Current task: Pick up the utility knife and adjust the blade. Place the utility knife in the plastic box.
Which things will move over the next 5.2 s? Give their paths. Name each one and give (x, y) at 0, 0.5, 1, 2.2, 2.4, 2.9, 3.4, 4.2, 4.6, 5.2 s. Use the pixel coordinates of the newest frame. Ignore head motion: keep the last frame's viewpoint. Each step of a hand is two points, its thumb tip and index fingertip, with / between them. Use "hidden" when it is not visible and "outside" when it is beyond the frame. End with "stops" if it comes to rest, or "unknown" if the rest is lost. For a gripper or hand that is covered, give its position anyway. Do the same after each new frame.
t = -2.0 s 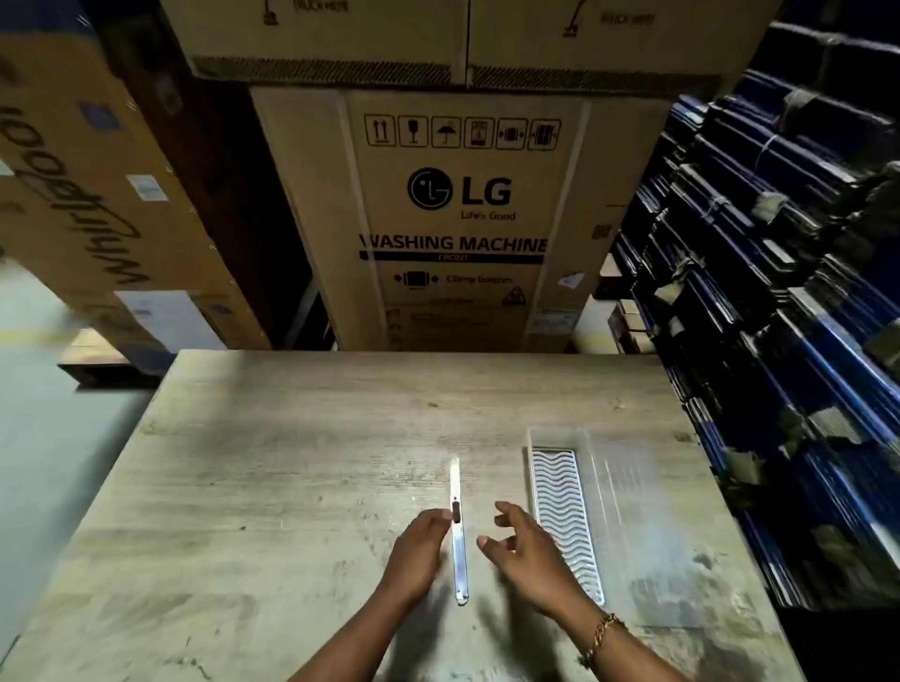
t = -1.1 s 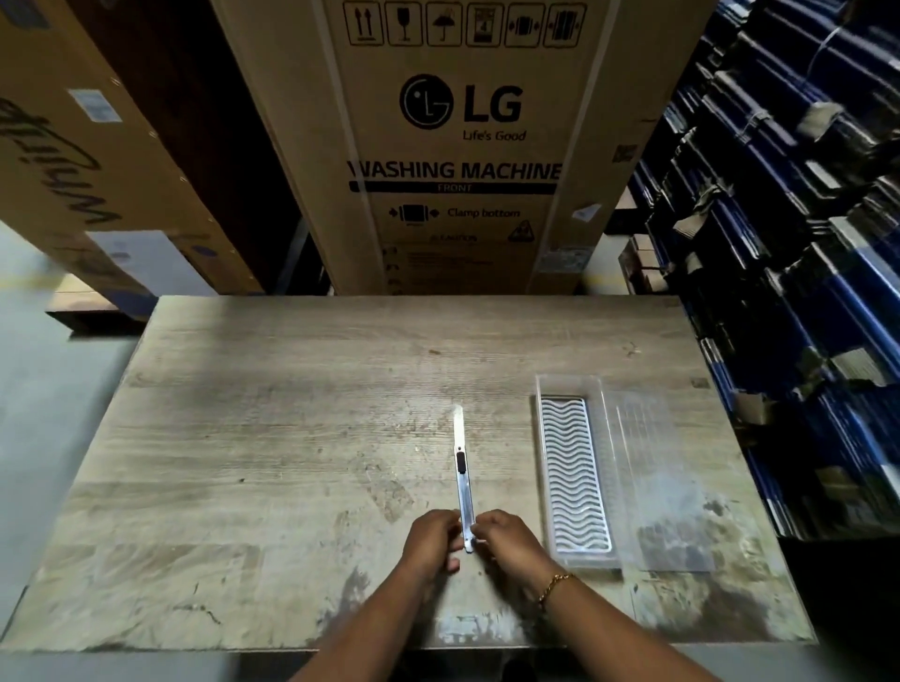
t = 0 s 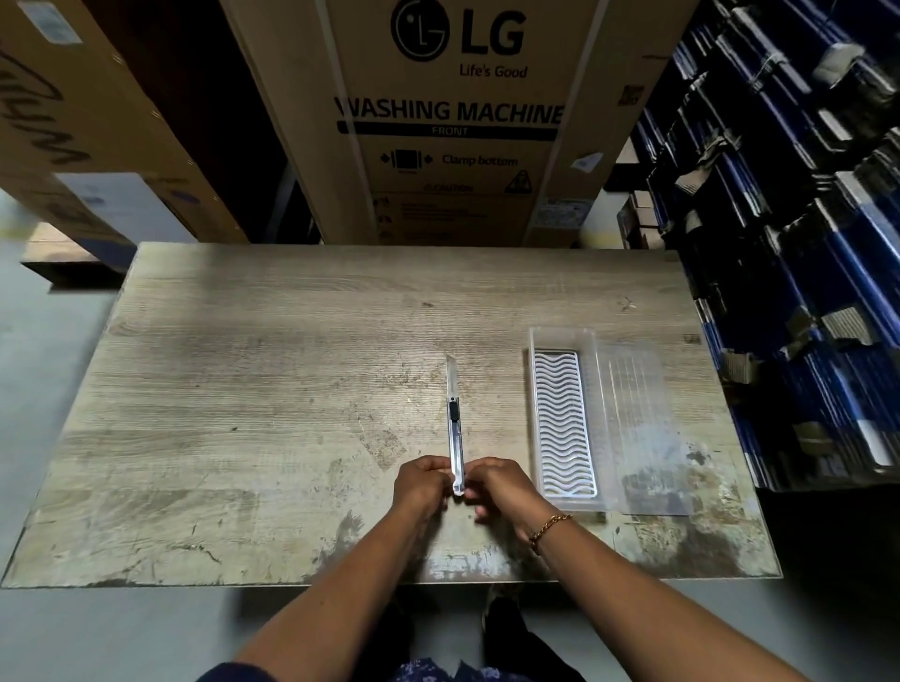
silver utility knife: (456, 436) (464, 410) (491, 412) (490, 409) (488, 409) (484, 406) (496, 403) (574, 426) (567, 429) (561, 428)
left hand: (450, 488)/(457, 473) (456, 458)/(460, 445) (477, 464)/(484, 450) (482, 454)/(489, 440) (479, 453)/(487, 438) (476, 451)/(486, 435) (488, 447)/(495, 434) (564, 415)/(575, 418) (569, 405)/(588, 420) (572, 405)/(598, 441)
right hand: (470, 480)/(458, 480) (484, 424)/(475, 422) (485, 369)/(485, 380) (483, 415)/(481, 410) (481, 421)/(479, 415) (479, 436)/(477, 425) (503, 413)/(500, 405) (584, 436)/(575, 431) (577, 434)/(567, 429) (573, 435)/(569, 446)

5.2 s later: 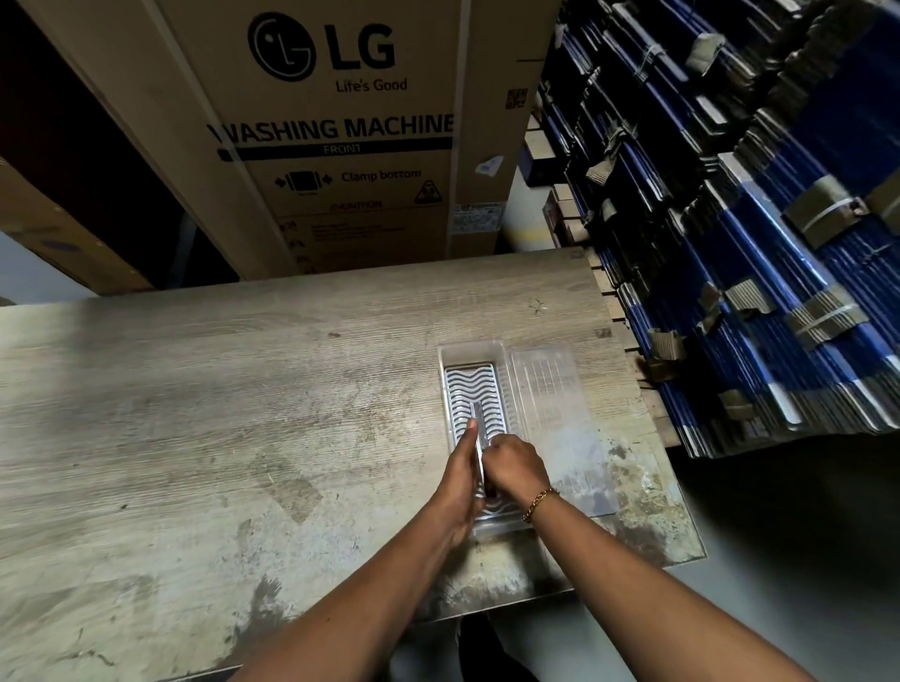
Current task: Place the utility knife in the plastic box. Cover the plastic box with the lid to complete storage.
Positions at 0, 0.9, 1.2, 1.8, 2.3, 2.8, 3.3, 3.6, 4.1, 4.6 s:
translucent plastic lid: (558, 427) (558, 427) (558, 427) (562, 428) (586, 420) (538, 408) (491, 422) (485, 427) stops
left hand: (479, 426)/(508, 460) (522, 450)/(529, 449) (584, 474)/(574, 475) (575, 462)/(558, 479) (604, 454)/(579, 467) (531, 501)/(509, 468) (466, 508)/(462, 485) (460, 512)/(453, 487) (461, 514)/(456, 490) (462, 524)/(456, 500)
right hand: (490, 454)/(490, 463) (552, 446)/(544, 439) (619, 476)/(608, 474) (621, 497)/(610, 488) (637, 500)/(634, 483) (590, 492)/(593, 474) (538, 502)/(542, 485) (531, 502)/(532, 488) (532, 505)/(535, 489) (533, 513)/(536, 497)

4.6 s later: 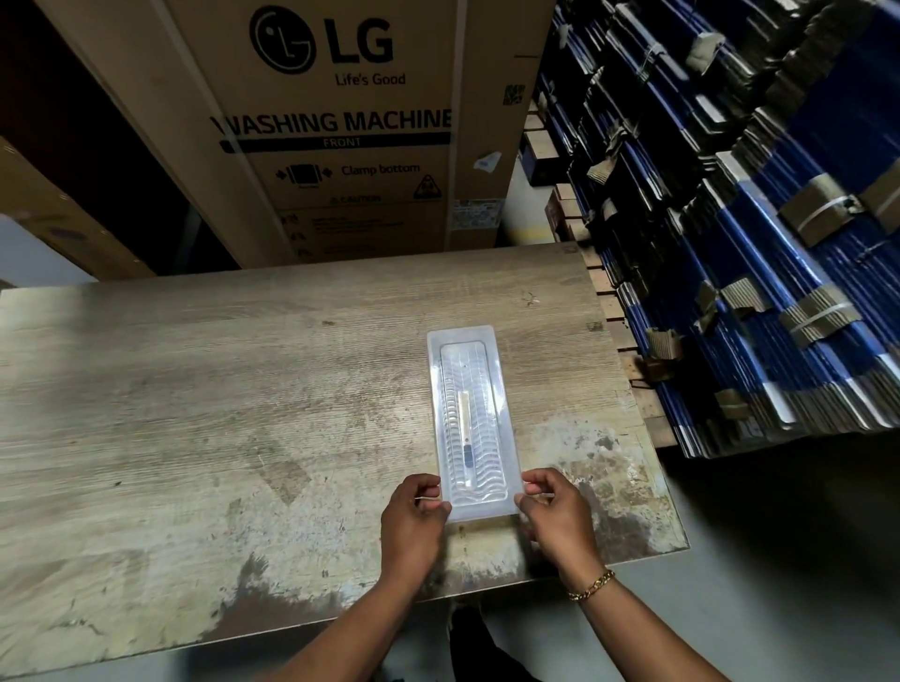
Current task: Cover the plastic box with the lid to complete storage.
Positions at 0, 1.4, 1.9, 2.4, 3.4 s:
left hand: (446, 507)/(440, 484) (437, 425)/(443, 427) (436, 370)/(437, 376) (429, 346)/(433, 349) (433, 338)/(433, 352)
right hand: (516, 499)/(519, 483) (505, 410)/(505, 428) (499, 363)/(500, 377) (489, 335)/(494, 350) (494, 327)/(496, 346)

